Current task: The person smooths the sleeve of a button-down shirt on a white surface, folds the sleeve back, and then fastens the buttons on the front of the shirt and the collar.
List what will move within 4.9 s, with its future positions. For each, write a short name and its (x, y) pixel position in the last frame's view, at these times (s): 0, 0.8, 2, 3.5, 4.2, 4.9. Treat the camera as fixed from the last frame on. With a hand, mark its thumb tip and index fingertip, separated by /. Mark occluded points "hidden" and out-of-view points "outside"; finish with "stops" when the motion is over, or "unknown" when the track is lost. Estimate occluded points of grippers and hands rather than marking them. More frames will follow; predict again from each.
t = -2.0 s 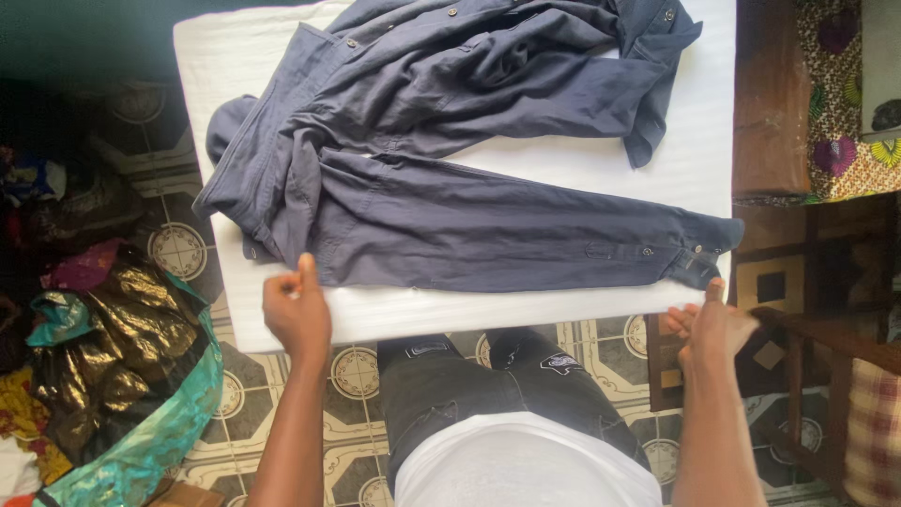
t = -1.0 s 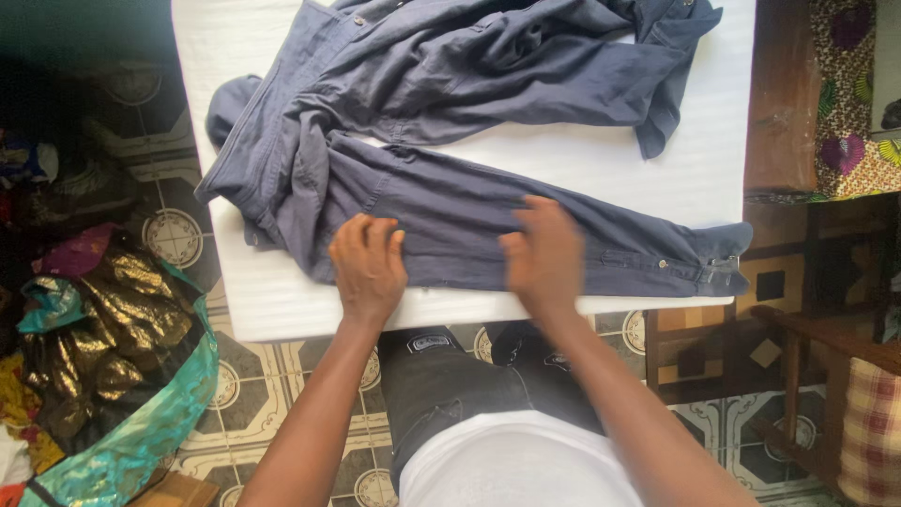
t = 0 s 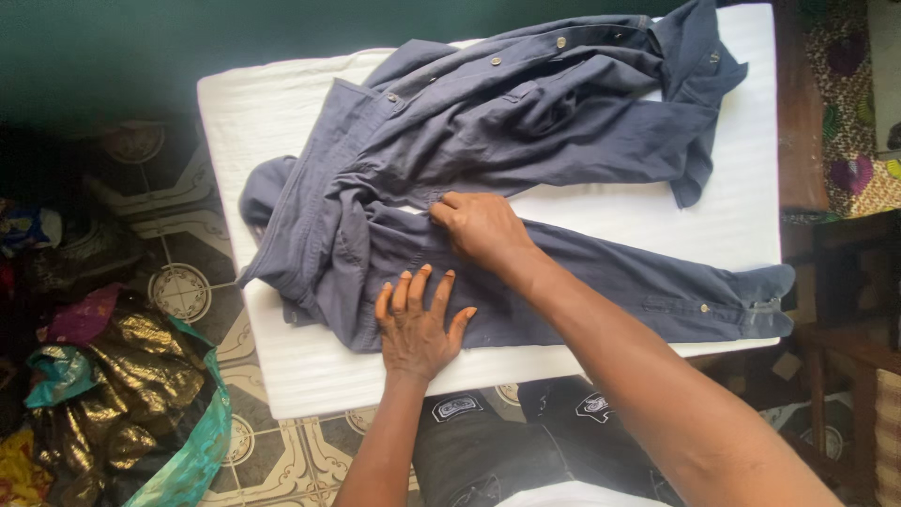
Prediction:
dark blue button-down shirt: (472, 176) (479, 191) (486, 186) (511, 174) (520, 173) (521, 174)
left hand: (470, 309)/(448, 273) (477, 315)/(453, 270) (464, 304)/(430, 257) (471, 206)/(463, 205) (531, 274)/(507, 214) (524, 273)/(506, 219)
right hand: (444, 223)/(436, 216) (461, 196)/(448, 173) (620, 280)/(661, 249) (769, 264)/(774, 260) (666, 265)/(716, 224) (644, 296)/(695, 258)

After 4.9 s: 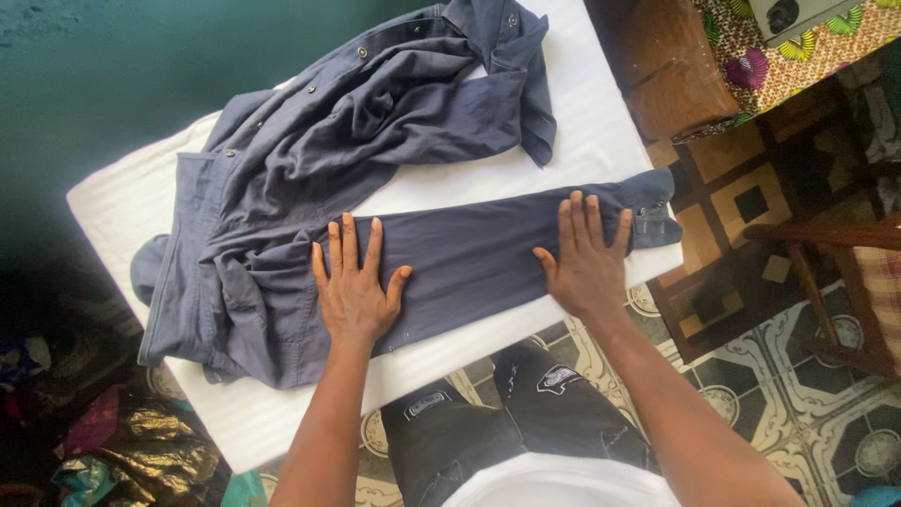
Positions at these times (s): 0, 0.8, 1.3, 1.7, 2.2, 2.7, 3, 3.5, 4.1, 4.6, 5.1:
dark blue button-down shirt: (373, 172) (343, 192) (333, 201) (362, 191) (357, 185) (369, 179) (367, 182) (369, 179) (347, 189) stops
left hand: (408, 264)/(375, 219) (327, 344)/(311, 308) (401, 376)/(389, 332) (389, 268)/(362, 226) (386, 272)/(345, 222) (384, 271)/(345, 223) (395, 233)/(389, 208) (383, 234)/(371, 240) (370, 318)/(350, 300) (408, 328)/(360, 292) (408, 325)/(361, 290)
right hand: (537, 250)/(569, 200) (445, 312)/(456, 256) (495, 350)/(511, 278) (398, 286)/(397, 238) (420, 276)/(433, 218) (510, 252)/(528, 199) (474, 329)/(470, 306) (462, 350)/(445, 328) (508, 259)/(515, 244) (487, 239)/(491, 233) (482, 234)/(496, 227)

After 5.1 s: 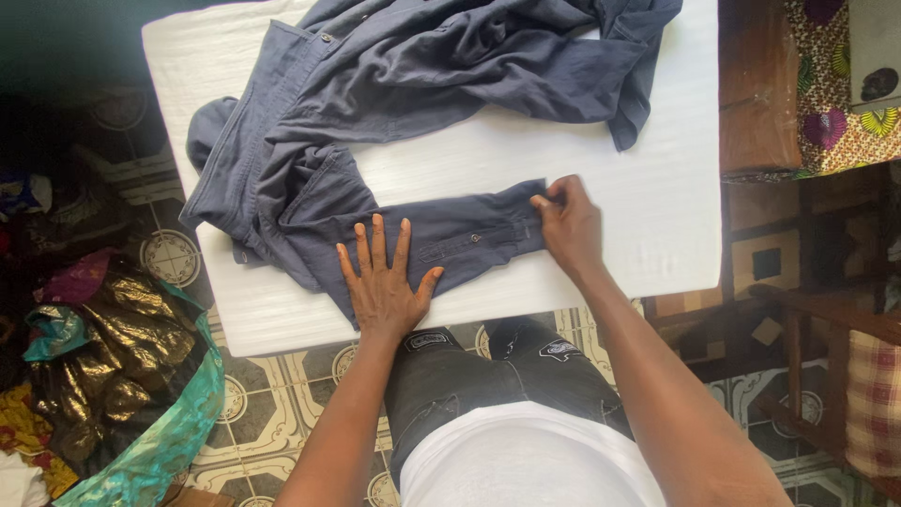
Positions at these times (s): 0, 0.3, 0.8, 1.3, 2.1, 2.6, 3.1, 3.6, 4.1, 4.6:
left hand: (439, 269)/(404, 222) (440, 271)/(405, 222) (417, 286)/(366, 225) (493, 247)/(460, 192) (454, 258)/(421, 211) (456, 258)/(420, 209) (398, 259)/(352, 213) (456, 254)/(446, 211) stops
right hand: (538, 199)/(554, 196) (547, 187)/(566, 168) (476, 262)/(502, 179) (492, 230)/(500, 179) (454, 253)/(462, 199) (480, 264)/(490, 195) (487, 253)/(492, 194) (469, 321)/(466, 258) (552, 247)/(569, 219) (547, 205)/(564, 179)

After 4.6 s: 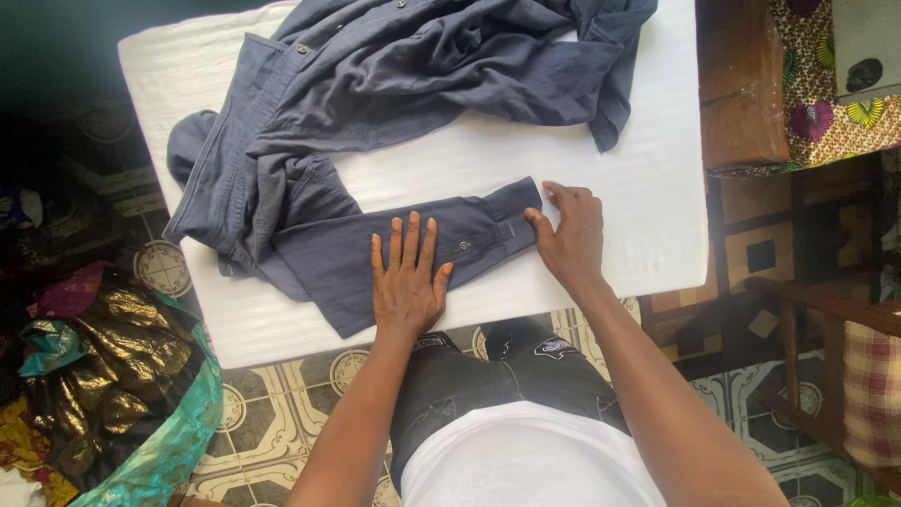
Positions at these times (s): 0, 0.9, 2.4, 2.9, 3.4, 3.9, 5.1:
left hand: (448, 266)/(430, 222) (441, 272)/(414, 221) (359, 277)/(311, 233) (357, 277)/(310, 233) (354, 274)/(306, 232) (361, 276)/(369, 271) (357, 269)/(350, 268)
right hand: (530, 212)/(546, 186) (468, 268)/(478, 202) (491, 255)/(516, 183) (512, 213)/(529, 165) (499, 224)/(520, 227) (502, 319)/(483, 313) (670, 197)/(673, 173)

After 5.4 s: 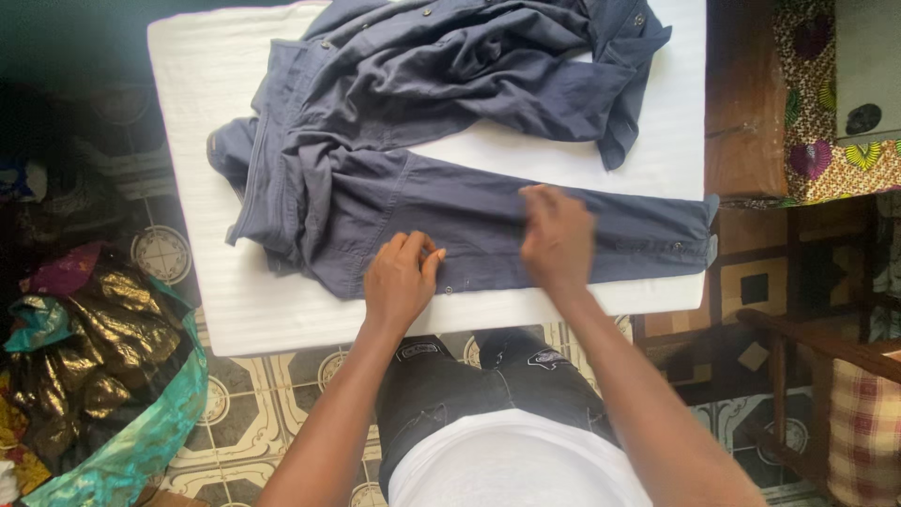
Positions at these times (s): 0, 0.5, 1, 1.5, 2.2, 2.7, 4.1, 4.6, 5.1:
dark blue button-down shirt: (429, 130) (437, 123) (443, 111) (445, 117) (443, 105) (446, 112) (449, 114) (443, 120) (454, 123)
left hand: (441, 248)/(429, 247) (420, 148)/(419, 133) (426, 137)/(420, 122) (434, 232)/(418, 184) (449, 251)/(435, 193) (442, 258)/(428, 203) (448, 259)/(434, 204) (441, 314)/(433, 269) (357, 245)/(345, 243)
right hand: (536, 216)/(526, 189) (687, 204)/(678, 188) (626, 161)/(644, 149) (578, 208)/(620, 155) (624, 211)/(662, 165) (423, 237)/(415, 187) (629, 241)/(688, 211) (554, 283)/(584, 226) (562, 258)/(590, 216)

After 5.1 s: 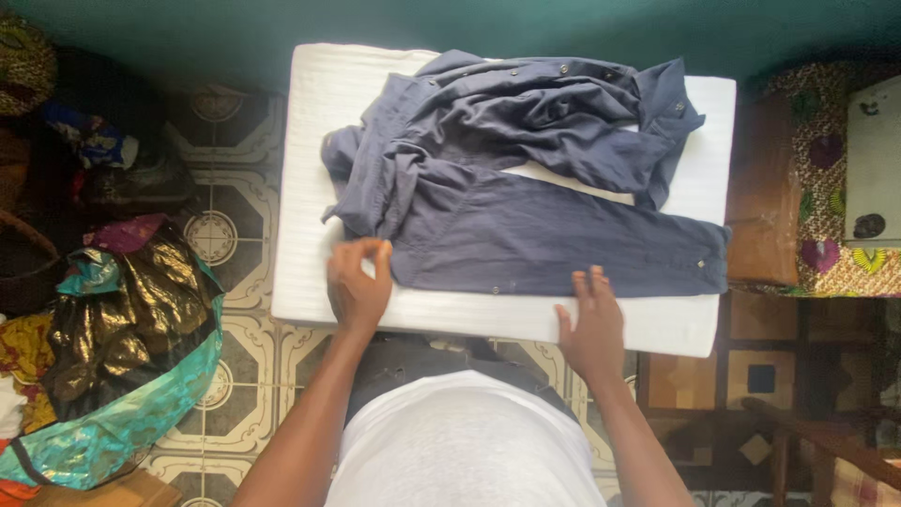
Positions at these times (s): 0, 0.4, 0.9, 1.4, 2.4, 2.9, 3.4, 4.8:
dark blue button-down shirt: (490, 166) (495, 165) (468, 180) (483, 165) (481, 173) (494, 175) (505, 126) (438, 194)
left hand: (388, 248)/(378, 245) (380, 190)/(361, 185) (359, 224)/(372, 230) (398, 279)/(392, 252) (428, 270)/(443, 243) (404, 245)/(423, 217) (367, 119)/(404, 86) (411, 227)/(402, 196)
right hand: (561, 303)/(591, 270) (535, 304)/(552, 277) (547, 315)/(554, 282) (464, 218)/(454, 171) (501, 289)/(515, 254) (646, 180)/(643, 164) unknown

